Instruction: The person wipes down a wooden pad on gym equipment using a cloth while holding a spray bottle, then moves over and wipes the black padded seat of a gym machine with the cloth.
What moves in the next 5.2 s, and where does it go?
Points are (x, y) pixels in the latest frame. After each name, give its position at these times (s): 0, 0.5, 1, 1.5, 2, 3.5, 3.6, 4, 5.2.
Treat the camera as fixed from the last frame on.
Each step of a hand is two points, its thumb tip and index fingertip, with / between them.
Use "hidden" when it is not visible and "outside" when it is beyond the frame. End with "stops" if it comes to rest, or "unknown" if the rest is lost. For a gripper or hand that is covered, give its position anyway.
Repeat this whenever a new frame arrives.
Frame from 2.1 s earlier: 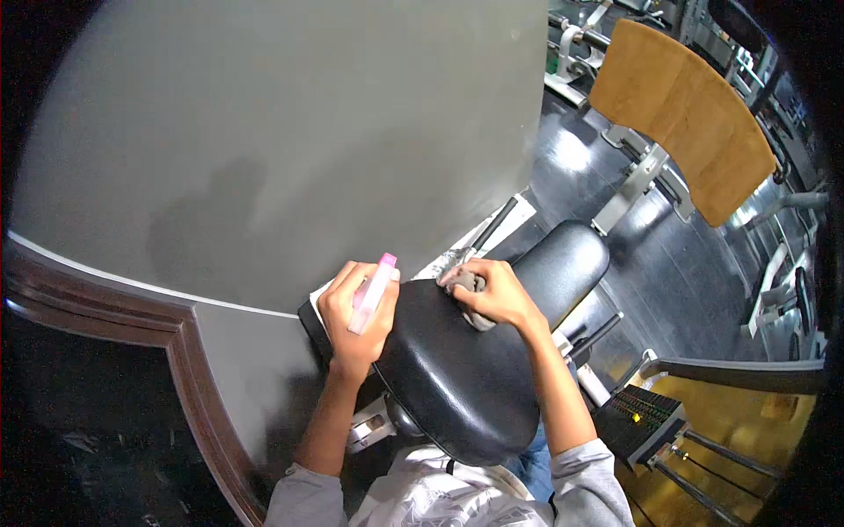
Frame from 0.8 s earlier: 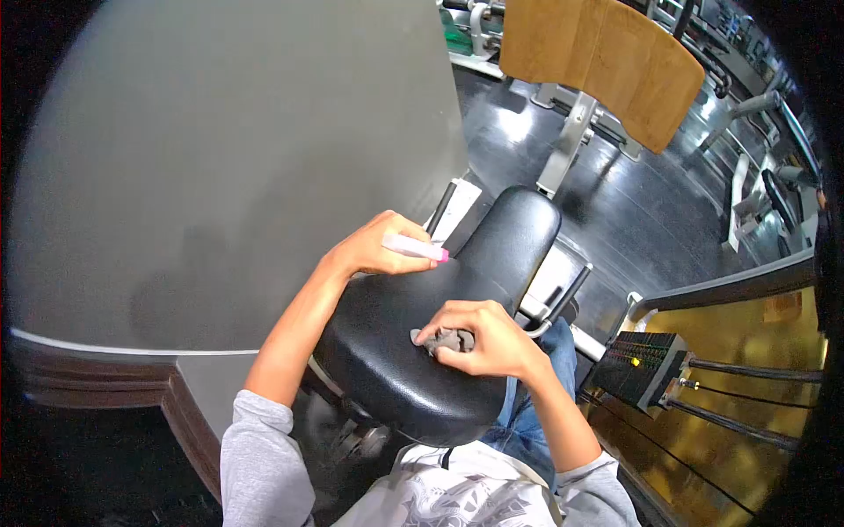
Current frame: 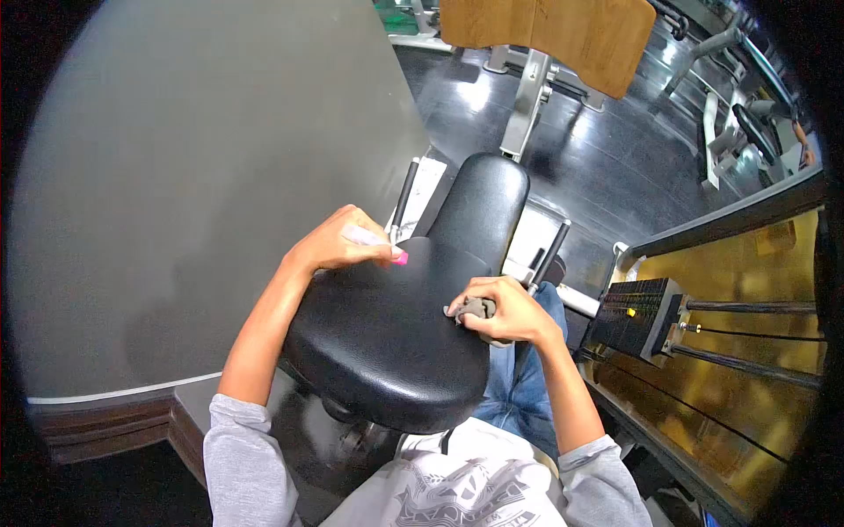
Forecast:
clear spray bottle with pink nozzle: (368, 241) (385, 244) (452, 287) (448, 270) (446, 272) (387, 211) (385, 216) (376, 218) (376, 200)
gray cleaning cloth: (475, 312) (493, 322) (496, 339) (491, 346) (493, 357) (470, 310) (474, 297) (446, 312) (433, 280)
left hand: (397, 254)/(385, 259) (415, 261)/(400, 265) (482, 312)/(451, 305) (477, 291)/(450, 292) (477, 292)/(447, 293) (417, 220)/(392, 239) (415, 223)/(394, 240) (403, 221)/(384, 239) (403, 207)/(391, 227)
right hand: (467, 316)/(454, 308) (486, 326)/(474, 315) (492, 324)/(491, 312) (491, 334)/(491, 323) (493, 348)/(492, 332) (471, 320)/(453, 310) (469, 305)/(455, 296) (448, 315)/(431, 306) (423, 285)/(414, 275)

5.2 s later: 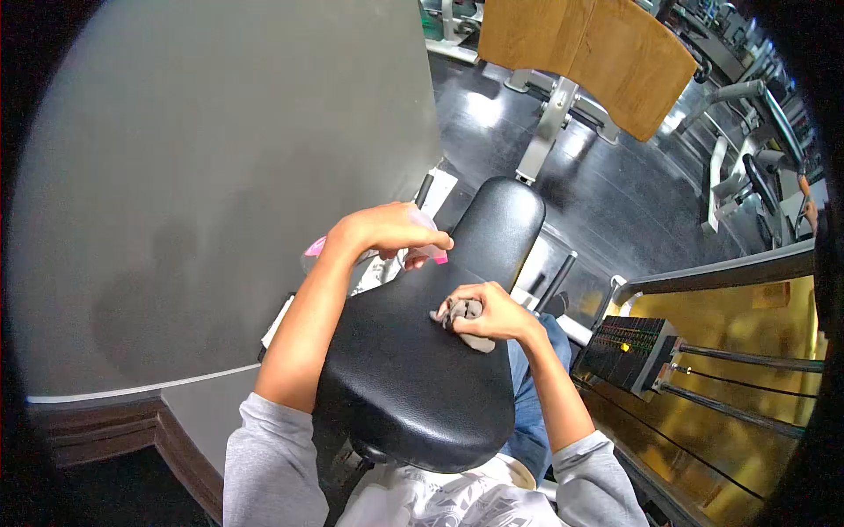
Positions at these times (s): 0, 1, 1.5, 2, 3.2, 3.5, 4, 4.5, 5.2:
clear spray bottle with pink nozzle: (417, 229) (392, 217) (317, 229) (298, 227) (409, 243) (426, 251) (454, 223) (454, 240) (456, 252)
gray cleaning cloth: (464, 318) (425, 308) (392, 280) (368, 288) (473, 305) (468, 299) (470, 298) (494, 310) (504, 322)
left hand: (448, 243)/(428, 259) (425, 217)/(410, 240) (348, 206)/(359, 227) (324, 193)/(334, 219) (436, 258)/(416, 271) (449, 265)/(429, 271) (483, 237)/(455, 249) (472, 256)/(440, 261) (479, 269)/(450, 275)
right hand: (455, 323)/(444, 310) (418, 315)/(405, 304) (385, 289)/(373, 286) (347, 305)/(366, 299) (468, 308)/(459, 294) (460, 302)/(459, 288) (461, 301)/(456, 287) (485, 314)/(480, 305) (494, 322)/(492, 314)

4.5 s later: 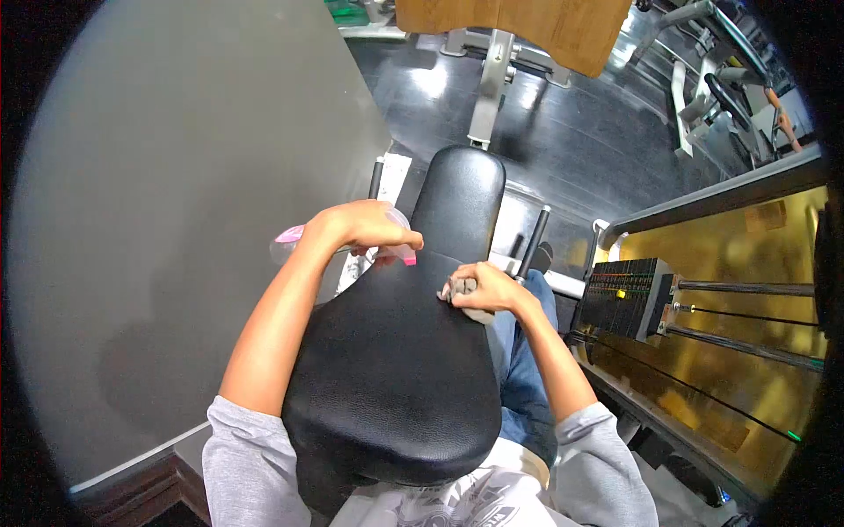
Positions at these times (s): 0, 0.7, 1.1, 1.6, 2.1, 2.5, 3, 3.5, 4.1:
clear spray bottle with pink nozzle: (393, 232) (400, 243) (404, 246) (419, 247) (439, 263) (452, 249) (410, 227) (345, 237) (324, 248)
gray cleaning cloth: (463, 292) (476, 303) (490, 305) (487, 325) (486, 334) (488, 296) (476, 306) (457, 301) (431, 292)
left hand: (416, 244)/(384, 258) (428, 256)/(401, 269) (434, 259)/(403, 269) (449, 264)/(422, 275) (475, 273)/(445, 283) (475, 259)/(446, 270) (444, 230)/(428, 249) (384, 227)/(375, 251) (362, 227)/(361, 253)
right hand: (454, 299)/(447, 289) (465, 306)/(463, 296) (489, 292)/(488, 285) (492, 315)/(488, 309) (490, 322)/(486, 316) (486, 286)/(483, 279) (470, 312)/(459, 305) (454, 306)/(442, 301) (425, 298)/(414, 293)

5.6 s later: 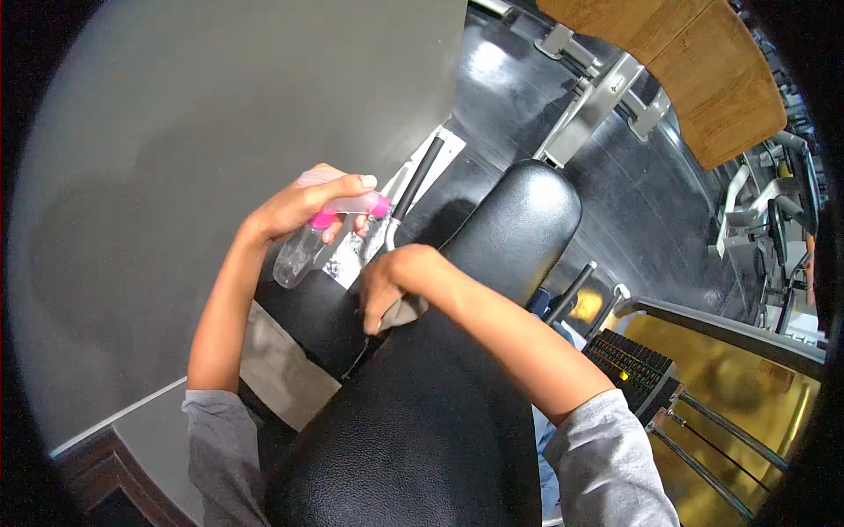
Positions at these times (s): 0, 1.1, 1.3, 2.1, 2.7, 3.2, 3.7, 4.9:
clear spray bottle with pink nozzle: (316, 231) (362, 264) (373, 272) (406, 269) (479, 281) (498, 283) (498, 282) (477, 258)
gray cleaning cloth: (402, 311) (463, 314) (475, 298) (503, 343) (531, 366) (529, 383) (506, 355) (522, 315)
left hand: (371, 177)/(374, 211) (432, 235)/(415, 260) (452, 248)/(431, 274) (470, 269)/(444, 287) (527, 297)/(492, 306) (544, 303)/(509, 310) (546, 292)/(507, 304) (503, 264)/(464, 276)
right hand: (375, 327)/(389, 312) (456, 322)/(442, 305) (464, 298)/(458, 284) (497, 352)/(485, 334) (524, 370)/(517, 357) (535, 372)/(530, 364) (515, 344)/(505, 340) (510, 309)/(505, 300)

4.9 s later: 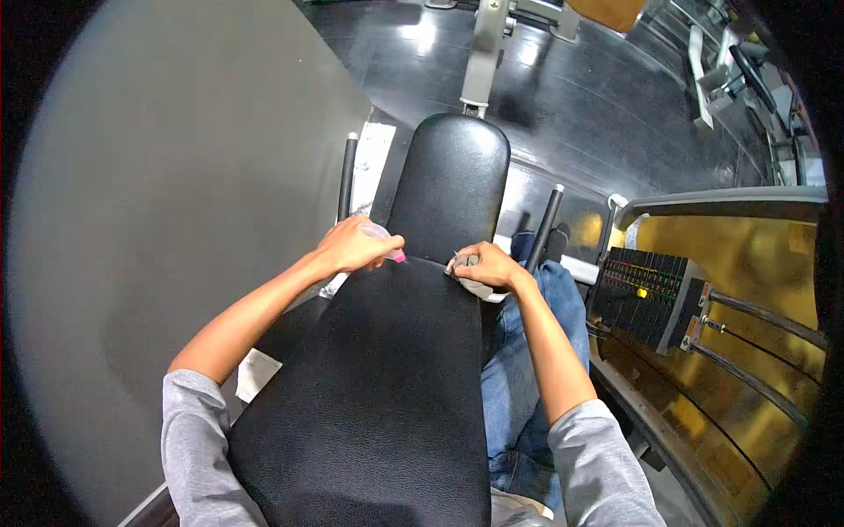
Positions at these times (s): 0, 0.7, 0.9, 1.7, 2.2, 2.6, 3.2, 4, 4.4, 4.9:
clear spray bottle with pink nozzle: (376, 240) (282, 268) (283, 267) (279, 239) (285, 257) (293, 262) (305, 272) (355, 263) (500, 309) (600, 296)
gray cleaning cloth: (471, 273) (433, 263) (398, 289) (376, 251) (382, 250) (476, 272) (446, 260) (614, 373) (659, 389) (680, 381)
left hand: (401, 235)/(374, 260) (324, 223)/(323, 252) (326, 222)/(327, 250) (320, 191)/(329, 212) (324, 207)/(328, 234) (339, 220)/(342, 245) (355, 236)/(353, 260) (475, 265)/(446, 258) (634, 344)/(595, 309) (673, 296)/(650, 286)
right hand: (451, 271)/(450, 264) (420, 265)/(417, 256) (391, 293)/(380, 284) (359, 252)/(362, 239) (362, 253)/(375, 246) (452, 266)/(471, 260) (432, 261)/(443, 245) (628, 392)/(620, 340) (656, 405)/(668, 366) (693, 387)/(688, 358)

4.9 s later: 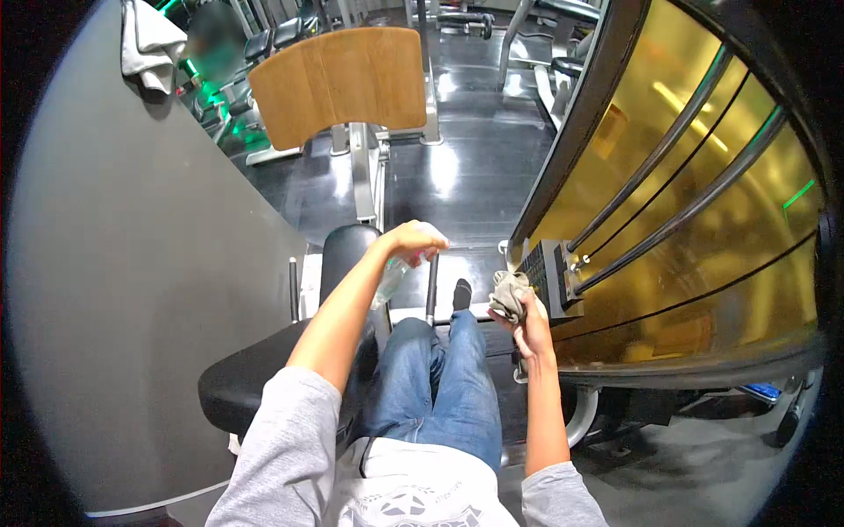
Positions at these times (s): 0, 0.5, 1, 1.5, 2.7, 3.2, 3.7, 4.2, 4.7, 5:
clear spray bottle with pink nozzle: (398, 266) (412, 290) (399, 329) (400, 384) (389, 395) (394, 400) (395, 397) (395, 395) (393, 402) (396, 389)
gray cleaning cloth: (509, 294) (461, 259) (430, 288) (427, 322) (380, 379) (384, 358) (381, 369) (395, 351) (403, 369) (399, 332)
left hand: (448, 244)/(440, 251) (422, 257)/(422, 265) (405, 311)/(402, 320) (391, 363)/(393, 374) (384, 378)/(390, 383) (384, 383)/(385, 385) (383, 380)/(388, 383) (378, 378)/(385, 381) (375, 384)/(380, 388) (382, 372)/(387, 374)
right hand: (518, 289)/(508, 277) (459, 259)/(458, 250) (427, 290)/(426, 281) (427, 329)/(421, 314) (383, 381)/(379, 376) (390, 355)/(378, 349) (389, 364)/(376, 361) (395, 356)/(393, 340) (399, 358)/(395, 362) (392, 319)/(398, 314)

